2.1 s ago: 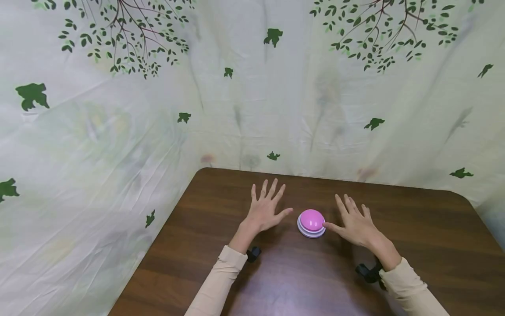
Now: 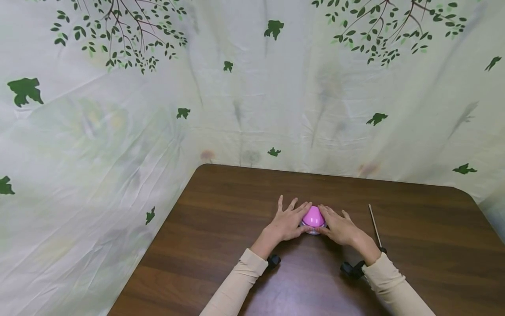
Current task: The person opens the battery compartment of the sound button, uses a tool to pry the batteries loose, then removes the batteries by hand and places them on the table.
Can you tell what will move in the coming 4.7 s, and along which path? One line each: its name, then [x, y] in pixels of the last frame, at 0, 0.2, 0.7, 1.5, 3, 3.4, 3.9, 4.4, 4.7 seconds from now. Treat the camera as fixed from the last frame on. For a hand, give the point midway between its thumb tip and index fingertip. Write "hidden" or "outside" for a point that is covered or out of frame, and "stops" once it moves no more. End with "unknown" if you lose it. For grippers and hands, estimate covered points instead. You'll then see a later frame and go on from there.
pink and white round sound button: [313, 219] [313, 218] [312, 214] [312, 207] [312, 201] [312, 203] [316, 213] stops
left hand: [304, 215] [304, 215] [302, 210] [304, 202] [302, 195] [300, 197] stops
right hand: [309, 217] [309, 217] [308, 211] [309, 202] [311, 201] [313, 200] [317, 200] stops

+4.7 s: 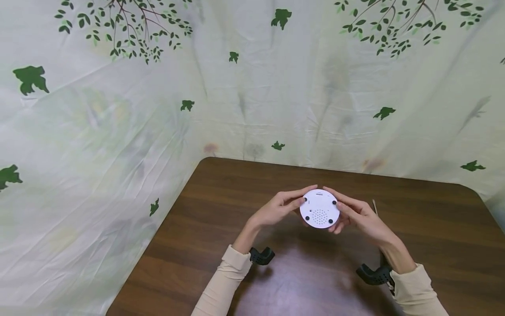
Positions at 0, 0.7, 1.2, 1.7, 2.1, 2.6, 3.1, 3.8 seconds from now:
left hand: [304, 195] [305, 206] [309, 206] [309, 207] [311, 213] [313, 209] [311, 211] [315, 210]
right hand: [324, 198] [321, 206] [316, 206] [316, 207] [318, 212] [318, 208] [321, 211] [324, 210]

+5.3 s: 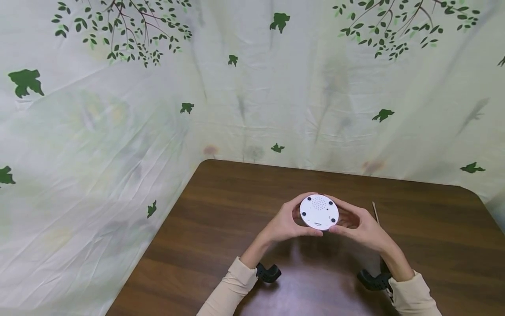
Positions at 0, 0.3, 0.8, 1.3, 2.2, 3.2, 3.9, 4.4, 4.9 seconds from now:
right hand: [320, 213] [319, 215] [316, 219] [316, 220] [312, 220] [313, 222] [314, 223] [311, 225] [315, 220]

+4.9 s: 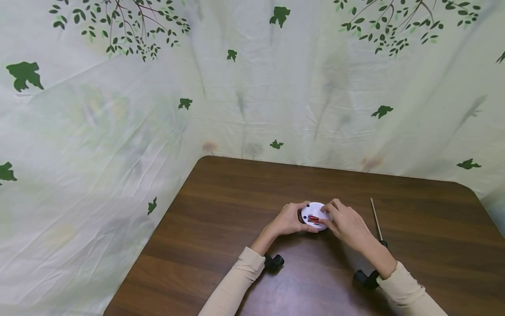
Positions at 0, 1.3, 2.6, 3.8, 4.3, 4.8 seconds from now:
small white battery cover: [320, 214] [361, 197] [362, 201] stops
black and yellow screwdriver: [380, 233] [380, 233] [380, 233] [408, 222] [390, 224] [383, 213]
right hand: [314, 217] [353, 199] [382, 236] [411, 234] [403, 223] [393, 210]

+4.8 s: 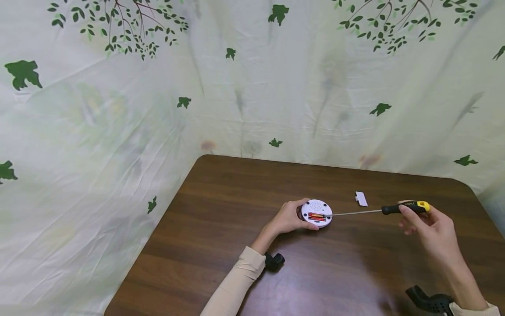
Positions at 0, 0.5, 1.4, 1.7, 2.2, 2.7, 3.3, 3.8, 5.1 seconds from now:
black and yellow screwdriver: [382, 210] [371, 202] [375, 203] [380, 208] [382, 215] [385, 215] [383, 215] [379, 210] [380, 218]
right hand: [391, 207] [381, 195] [383, 197] [389, 204] [390, 213] [395, 214] [393, 211] [389, 206] [390, 216]

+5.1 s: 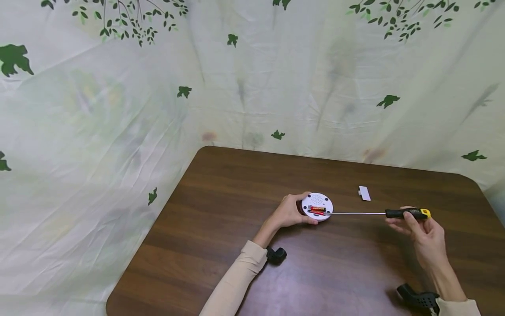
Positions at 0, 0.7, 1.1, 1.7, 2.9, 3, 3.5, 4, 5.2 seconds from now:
black and yellow screwdriver: [384, 213] [381, 219] [381, 220] [396, 217] [412, 227] [407, 228] [396, 230] stops
right hand: [394, 212] [391, 220] [391, 221] [409, 221] [415, 238] [410, 241] [396, 248] [396, 231] [318, 208]

